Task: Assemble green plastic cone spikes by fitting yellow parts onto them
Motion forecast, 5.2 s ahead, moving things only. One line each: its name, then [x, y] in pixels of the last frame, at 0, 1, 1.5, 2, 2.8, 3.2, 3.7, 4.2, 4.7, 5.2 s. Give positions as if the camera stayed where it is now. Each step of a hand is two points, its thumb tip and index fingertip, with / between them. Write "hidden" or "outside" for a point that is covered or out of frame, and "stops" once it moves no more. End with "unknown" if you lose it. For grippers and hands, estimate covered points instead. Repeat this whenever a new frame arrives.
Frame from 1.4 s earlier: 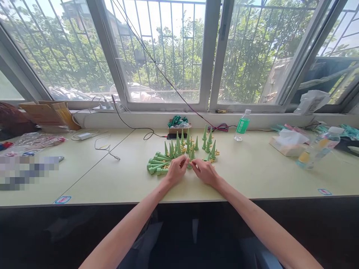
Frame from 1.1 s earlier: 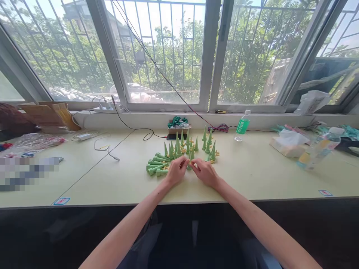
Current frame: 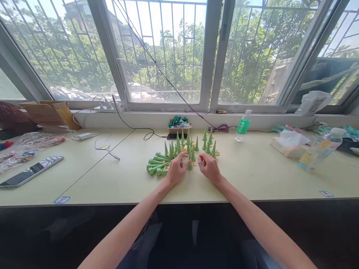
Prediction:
left hand: [190, 161]/[189, 155] [190, 161]/[189, 163] [189, 159]/[188, 159] stops

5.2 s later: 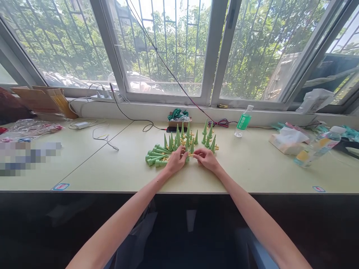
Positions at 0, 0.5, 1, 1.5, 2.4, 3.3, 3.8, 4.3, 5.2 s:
left hand: [188, 152]/[187, 151] [190, 155]/[187, 155] [192, 157]/[189, 158] [192, 156]/[187, 159] stops

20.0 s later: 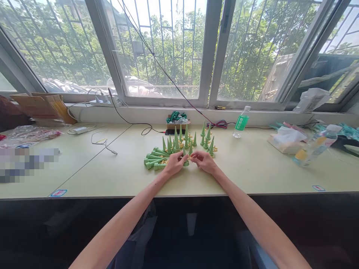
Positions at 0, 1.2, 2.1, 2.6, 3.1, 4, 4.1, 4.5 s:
green plastic cone spike: [185, 154] [186, 154] [187, 156] [187, 157] [188, 156] [194, 156] [197, 154] [199, 153]
left hand: [190, 155]/[182, 162] [190, 157]/[187, 161] [192, 158]/[188, 161] [191, 160]/[190, 162] [191, 158]/[190, 159] [194, 163]/[193, 160] [193, 161]/[192, 159] [191, 160]/[191, 161]
right hand: [190, 159]/[190, 158] [191, 158]/[194, 159] [192, 157]/[196, 159] [192, 157]/[196, 159] [193, 153]/[196, 154] [194, 154]/[196, 156] [197, 152]/[198, 153] [200, 149]/[199, 149]

